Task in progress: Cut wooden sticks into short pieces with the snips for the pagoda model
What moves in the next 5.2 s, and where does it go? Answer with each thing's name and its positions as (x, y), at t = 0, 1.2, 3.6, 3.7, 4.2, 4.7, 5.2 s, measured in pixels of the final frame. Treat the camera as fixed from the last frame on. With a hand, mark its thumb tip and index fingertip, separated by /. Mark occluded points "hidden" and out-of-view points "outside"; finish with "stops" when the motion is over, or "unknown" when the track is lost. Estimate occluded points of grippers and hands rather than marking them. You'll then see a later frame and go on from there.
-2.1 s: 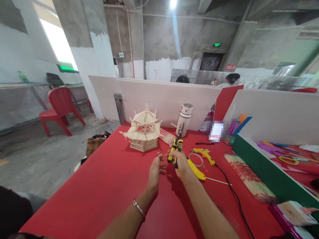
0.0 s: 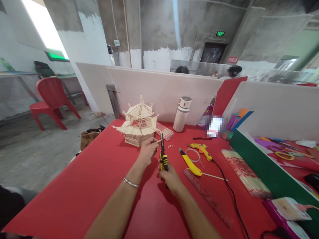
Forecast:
thin wooden stick: (158, 141) (153, 143) (157, 143) (157, 142) (157, 141) (157, 142) (152, 146)
left hand: (160, 146)/(157, 145) (159, 143)/(159, 145) (171, 168)/(166, 157) (171, 167)/(166, 157) (160, 154)/(158, 153) (155, 153)/(148, 138) (149, 143)/(152, 151)

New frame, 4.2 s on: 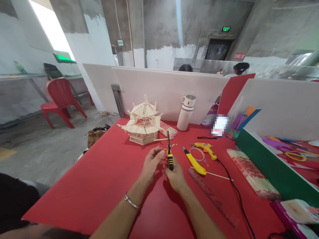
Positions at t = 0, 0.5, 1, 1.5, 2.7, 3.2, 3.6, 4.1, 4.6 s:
yellow and black snips: (170, 156) (171, 155) (166, 156) (165, 156) (162, 160) stops
thin wooden stick: (161, 139) (161, 140) (156, 144) (155, 144) (151, 145) stops
left hand: (164, 152)/(162, 150) (159, 150)/(152, 136) (153, 140)/(156, 148) (153, 142)/(152, 138) (153, 139)/(154, 151) (154, 140)/(153, 149) stops
right hand: (166, 169)/(165, 162) (169, 168)/(168, 161) (166, 171)/(165, 161) (165, 171)/(165, 161) (162, 177)/(161, 170) (160, 180)/(160, 174) (162, 182)/(158, 172) (162, 182)/(158, 172) (161, 183)/(156, 170)

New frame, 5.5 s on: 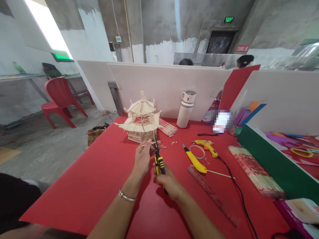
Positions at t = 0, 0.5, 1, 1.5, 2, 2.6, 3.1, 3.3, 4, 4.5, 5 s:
yellow and black snips: (159, 161) (158, 161) (159, 162) (159, 161) (158, 162) (155, 168) (155, 167) (155, 167) (153, 167) (157, 164) (172, 152)
thin wooden stick: (148, 145) (147, 145) (149, 144) hidden hidden hidden hidden hidden hidden hidden (166, 135)
left hand: (153, 139)/(151, 148) (152, 139)/(151, 148) (152, 138)/(152, 144) (152, 143)/(155, 144) (152, 146)/(153, 149) (152, 148)/(148, 153) (155, 147)/(150, 152) (154, 147)/(149, 153) (147, 147)/(144, 154) (151, 145)/(150, 150) (176, 174)/(171, 152)
right hand: (157, 181)/(154, 169) (155, 182)/(152, 169) (155, 181)/(153, 168) (155, 179)/(154, 168) (154, 182)/(153, 169) (153, 187)/(149, 173) (154, 188)/(149, 174) (153, 188)/(149, 173) (151, 190)/(147, 174) (153, 185)/(151, 170) (165, 165)/(165, 161)

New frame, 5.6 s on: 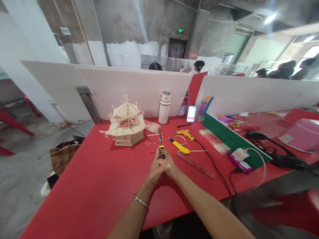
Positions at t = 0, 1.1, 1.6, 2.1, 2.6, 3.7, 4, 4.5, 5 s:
yellow and black snips: (162, 148) (163, 148) (162, 152) (162, 152) (164, 152) (166, 148) (166, 150) (166, 148) (172, 152)
thin wooden stick: (154, 135) (157, 134) (156, 137) (156, 137) (159, 137) (158, 134) (157, 135) (158, 134) (163, 137)
left hand: (170, 165)/(162, 147) (168, 162)/(164, 150) (153, 131)/(153, 142) (159, 136)/(158, 139) (163, 136)/(161, 139) (172, 162)/(165, 152) (168, 162)/(164, 153) (170, 161)/(165, 153) (169, 158)/(164, 147)
right hand: (159, 161)/(161, 156) (158, 160)/(160, 156) (159, 165)/(160, 158) (159, 166)/(160, 158) (163, 167)/(160, 157) unknown

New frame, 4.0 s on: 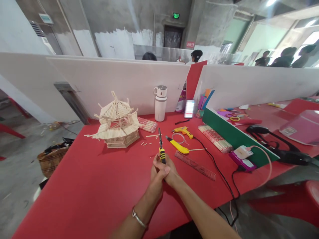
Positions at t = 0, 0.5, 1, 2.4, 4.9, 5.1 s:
yellow and black snips: (162, 152) (162, 151) (169, 155) (167, 159) (164, 151) (166, 149)
thin wooden stick: (152, 136) (153, 135) (158, 138) (156, 142) (154, 137) (157, 135)
left hand: (165, 167)/(161, 155) (167, 166)/(162, 155) (166, 164)/(160, 150) (161, 143)/(158, 149) (170, 161)/(166, 151) (169, 157)/(168, 151)
right hand: (155, 162)/(158, 159) (154, 160)/(158, 159) (163, 166)/(165, 163) (168, 178)/(163, 168) (161, 165)/(161, 161) (162, 164)/(162, 161)

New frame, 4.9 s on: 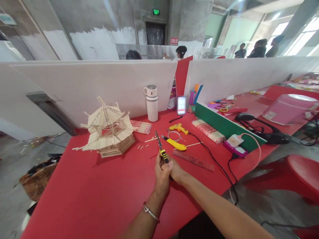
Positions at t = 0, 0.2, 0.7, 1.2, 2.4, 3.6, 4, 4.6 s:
yellow and black snips: (162, 153) (164, 151) (163, 155) (163, 155) (164, 154) (162, 152) (164, 154) (168, 160)
thin wooden stick: (151, 140) (153, 138) (154, 141) (154, 142) (155, 141) (149, 140) (152, 141) (155, 147)
left hand: (170, 162)/(164, 152) (169, 158)/(167, 152) (156, 136)/(155, 146) (160, 139)/(157, 146) (158, 139)/(155, 141) (164, 164)/(165, 158) (168, 166)/(168, 158) (150, 141)/(153, 149)
right hand: (162, 167)/(161, 163) (163, 167)/(162, 164) (164, 173)/(164, 165) (165, 173)/(162, 165) (166, 173)/(162, 162) (162, 166)/(161, 163) unknown

